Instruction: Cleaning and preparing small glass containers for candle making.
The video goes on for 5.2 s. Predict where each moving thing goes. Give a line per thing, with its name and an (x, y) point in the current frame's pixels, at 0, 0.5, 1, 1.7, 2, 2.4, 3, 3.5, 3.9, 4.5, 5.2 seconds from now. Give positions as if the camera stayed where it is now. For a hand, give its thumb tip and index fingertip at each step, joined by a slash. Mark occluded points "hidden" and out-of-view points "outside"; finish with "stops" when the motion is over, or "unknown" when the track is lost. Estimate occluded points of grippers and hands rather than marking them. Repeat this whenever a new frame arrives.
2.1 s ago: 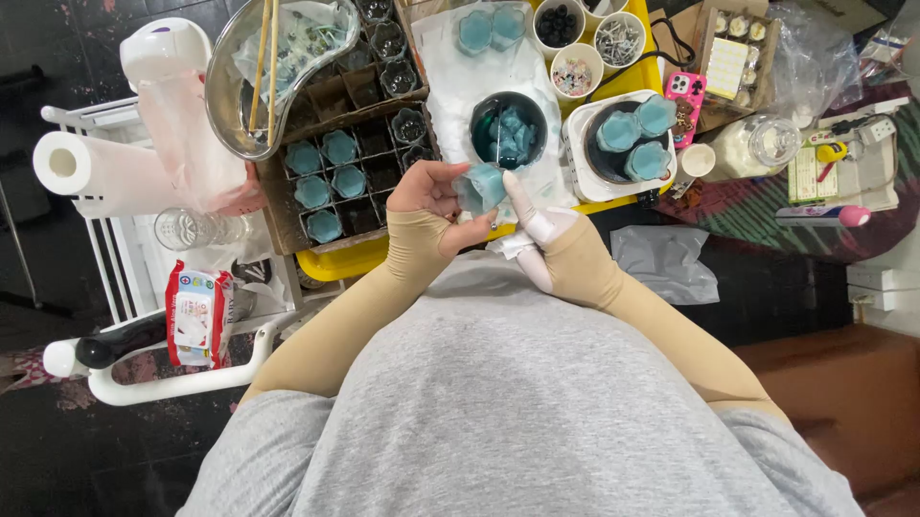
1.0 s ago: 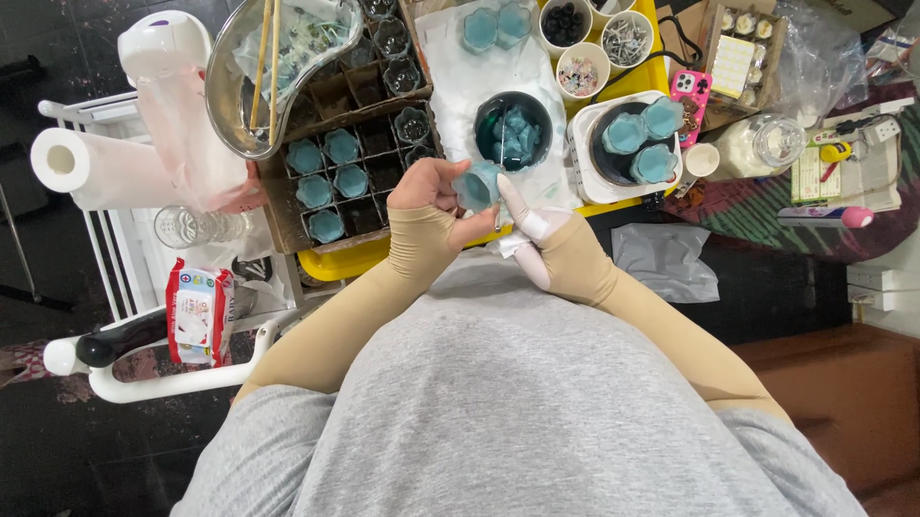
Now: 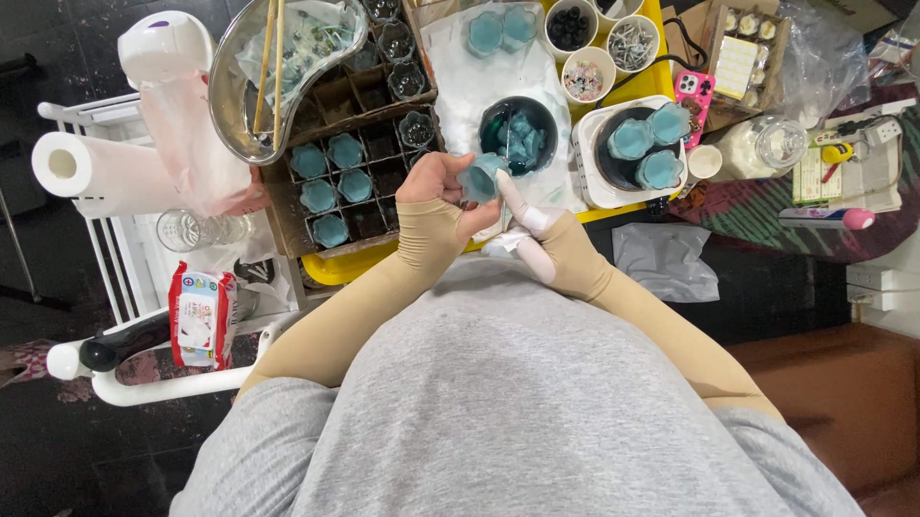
small fluted glass with blue wax: (483, 178) (495, 175) (462, 161) (455, 168) (459, 169) (460, 172) (475, 179) (491, 182) (499, 168) (487, 152) (497, 169)
white wet wipe: (503, 246) (514, 246) (539, 211) (532, 204) (536, 207) (531, 208) (552, 223) (562, 234) (582, 164) (561, 199) (540, 209)
left hand: (496, 198)/(471, 166) (509, 198)/(483, 161) (473, 176)/(449, 147) (464, 183)/(440, 152) (468, 185)/(447, 155) (472, 186)/(447, 155) (472, 199)/(463, 159) (477, 201)/(499, 155) (478, 175)/(511, 146) (490, 181)/(460, 139) (502, 189)/(480, 151)
right hand: (522, 241)/(499, 175) (524, 236)/(504, 180) (547, 209)/(543, 149) (547, 205)/(544, 151) (551, 215)/(543, 162) (539, 209)/(544, 140) (567, 222)/(558, 169) (574, 229)/(556, 161) (599, 160)/(592, 118) (568, 179)/(524, 146) (549, 201)/(524, 167)

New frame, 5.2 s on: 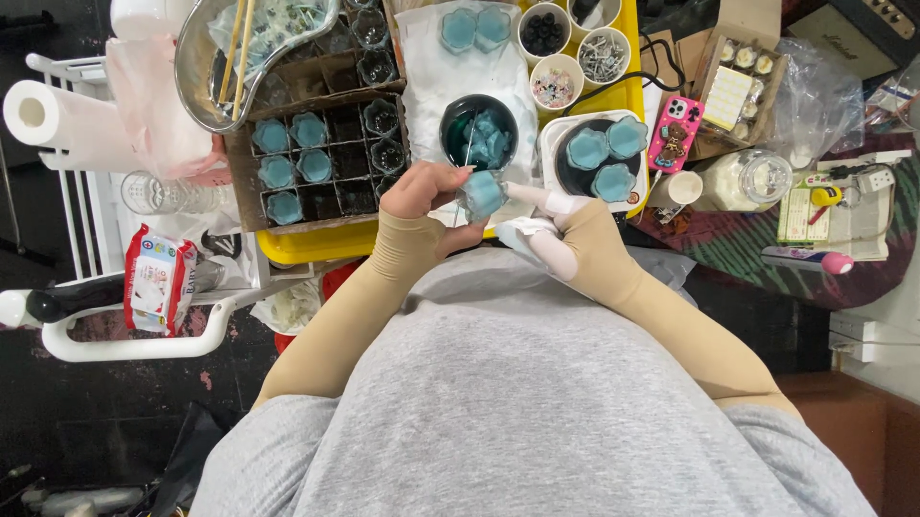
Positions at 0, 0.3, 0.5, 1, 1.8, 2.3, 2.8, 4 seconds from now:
small fluted glass with blue wax: (482, 194) (479, 192) (468, 188) (470, 191) (493, 188) (488, 186) (483, 197) (474, 211)
white wet wipe: (520, 237) (523, 228) (525, 231) (515, 222) (530, 196) (552, 189) (574, 166) (498, 227)
left hand: (485, 214)/(466, 176) (478, 218)/(464, 176) (472, 213)/(452, 173) (469, 219)/(455, 181) (498, 215)/(482, 174) (490, 212)/(480, 171) (471, 219)/(481, 171) (471, 207)/(485, 189)
right hand: (529, 231)/(508, 195) (533, 215)/(509, 196) (532, 213)/(508, 197) (526, 216)/(513, 172) (535, 212)/(556, 158) (587, 185)/(570, 146) (611, 181)/(622, 143) (507, 227)/(498, 206)

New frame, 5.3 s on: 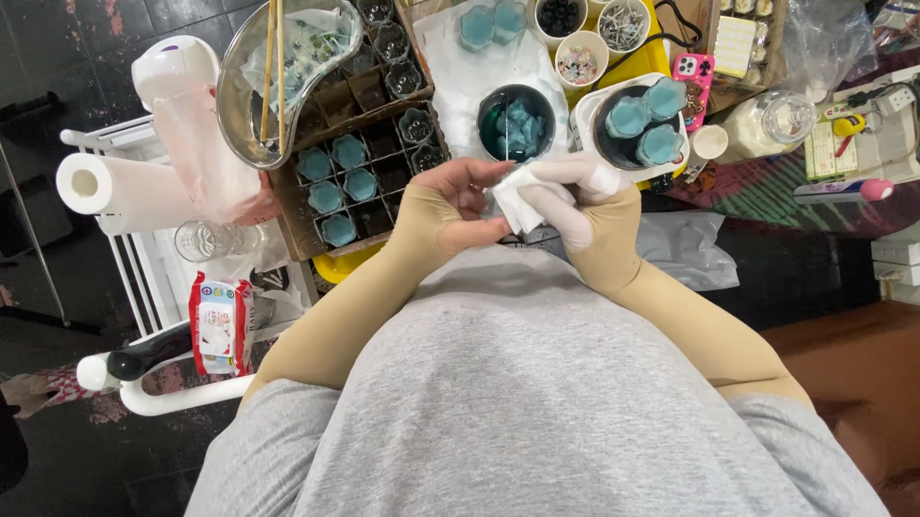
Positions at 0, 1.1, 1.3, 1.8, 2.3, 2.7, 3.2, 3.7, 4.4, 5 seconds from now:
small fluted glass with blue wax: (497, 198) (524, 204) (519, 203) (520, 219) (511, 209) (461, 164) (475, 174) (490, 161) (507, 182) (527, 192)
white wet wipe: (523, 198) (544, 156) (572, 172) (540, 193) (551, 222) (570, 181) (567, 173) (532, 200) (544, 169) (535, 235)
left hand: (505, 226)/(507, 171) (524, 238)/(521, 178) (520, 237)/(517, 176) (514, 241)/(530, 195) (508, 235)/(512, 187) (437, 167)/(459, 140) (458, 185)/(476, 144) (492, 184)/(472, 137) (514, 213)/(501, 158) (529, 234)/(505, 136)
right hand: (536, 193)/(539, 176) (550, 152)/(534, 148) (543, 172)/(573, 113) (517, 218)/(506, 171) (544, 178)/(513, 200) (565, 177)/(540, 156) (568, 164)/(562, 151) (527, 201)/(520, 177) (569, 153)/(535, 136) (551, 168)/(512, 163)

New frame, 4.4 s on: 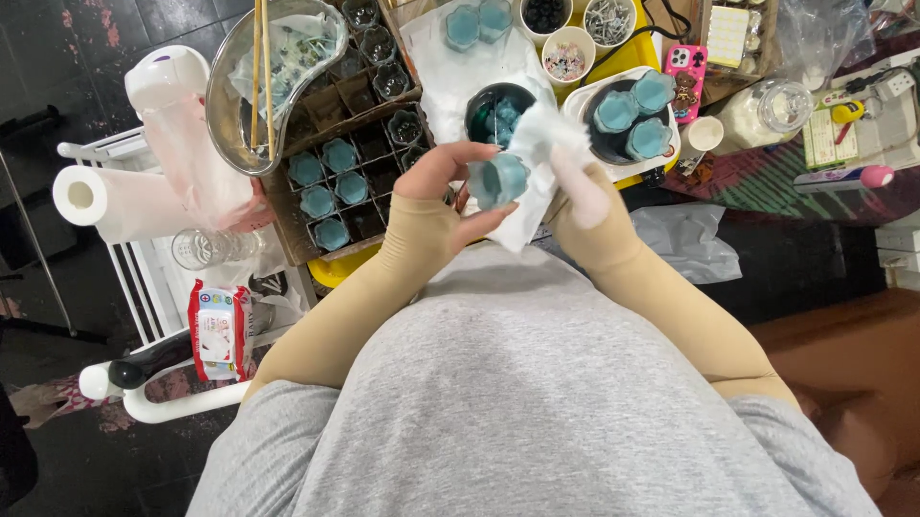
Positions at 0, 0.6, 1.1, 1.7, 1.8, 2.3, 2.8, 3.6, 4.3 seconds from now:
small fluted glass with blue wax: (499, 180) (520, 189) (511, 191) (536, 225) (533, 229) (522, 228) (541, 220) (581, 213) (573, 213)
white wet wipe: (536, 165) (529, 232) (537, 237) (559, 254) (559, 255) (550, 255) (554, 250) (581, 245) (576, 246)
left hand: (507, 211)/(492, 155) (523, 231)/(494, 133) (512, 236)/(485, 125) (525, 271)/(533, 175) (523, 271)/(537, 186) (520, 273)/(537, 215) (483, 261)/(511, 172) (448, 183)/(461, 136) (444, 211)/(452, 162)
right hand: (561, 148)/(527, 132) (543, 164)/(505, 160) (531, 152)/(489, 166) (545, 191)/(519, 192) (536, 214)/(514, 214) (518, 188)/(484, 197) (540, 179)/(508, 204) (583, 176)/(552, 212) (574, 176)/(545, 212)

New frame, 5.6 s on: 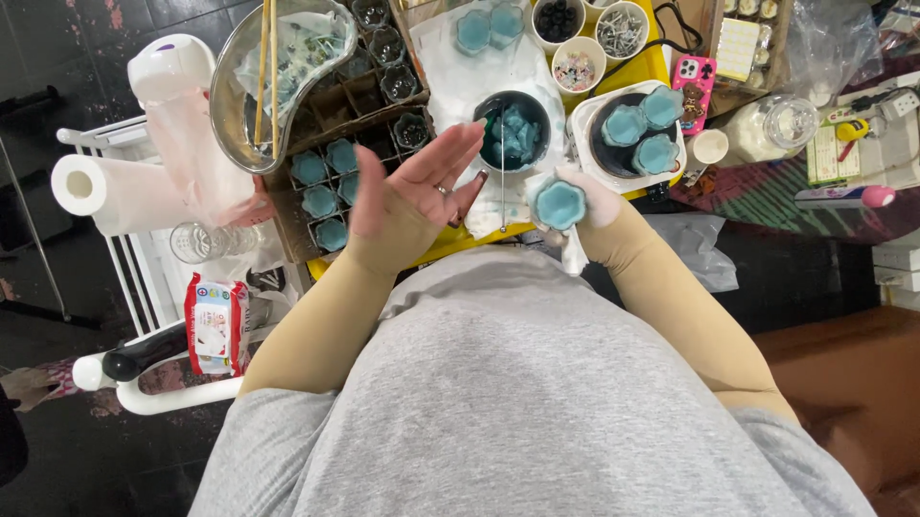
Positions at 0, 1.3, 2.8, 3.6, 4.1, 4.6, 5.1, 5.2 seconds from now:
small fluted glass with blue wax: (559, 204) (465, 146) (436, 43) stops
small fluted glass with blue wax: (342, 155) (342, 155) (342, 155) (334, 138) (351, 162) (438, 207) (514, 199) (512, 192)
white wet wipe: (566, 238) (592, 196) (520, 160) (525, 173) (525, 171) (548, 214) (554, 241) (550, 239)
left hand: (361, 148)/(458, 129) (480, 165)/(452, 84) (347, 172)/(315, 162) (365, 149)/(334, 148) (357, 166)/(362, 161) (431, 205)/(456, 171) (501, 229)/(514, 169) (504, 219)/(505, 165)
right hand: (565, 168)/(536, 193) (588, 173)/(573, 167) (519, 181)/(500, 173) (528, 182)/(510, 168) (533, 176)/(511, 167) (558, 221)/(557, 136) (557, 245)/(560, 160) (553, 246)/(553, 164)

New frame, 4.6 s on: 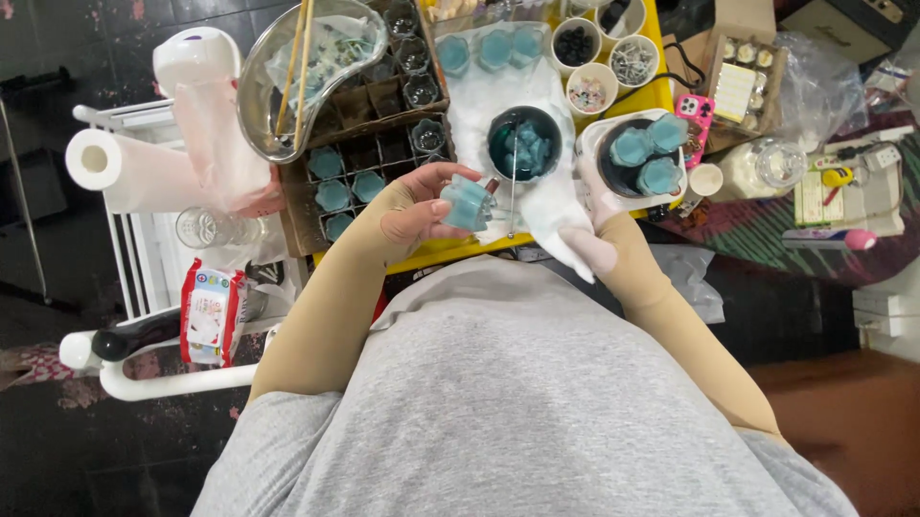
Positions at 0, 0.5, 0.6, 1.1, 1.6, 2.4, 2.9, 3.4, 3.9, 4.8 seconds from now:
small fluted glass with blue wax: (466, 203) (534, 200) (532, 195) (547, 196) (540, 194) (540, 185) (563, 179) (574, 187) (555, 175) (519, 184)
white wet wipe: (558, 223) (564, 249) (559, 247) (554, 250) (547, 248) (546, 255) (555, 255) (553, 260) (553, 268) (578, 207)
left hand: (448, 205)/(472, 175) (513, 233)/(528, 178) (515, 225)/(520, 173) (541, 229)/(543, 168) (539, 226)/(536, 166) (539, 218)/(535, 161) (553, 212)/(547, 153) (556, 219)/(556, 157) (545, 206)/(540, 158) (512, 207)/(505, 170)
right hand: (568, 230)/(571, 150) (565, 253)/(574, 171) (561, 254)/(566, 175) (550, 250)/(560, 171) (545, 244)/(549, 171) (551, 249)/(540, 190) (560, 252)/(574, 178) (555, 252)/(562, 187) (565, 268)/(566, 199) (563, 217)/(583, 159)

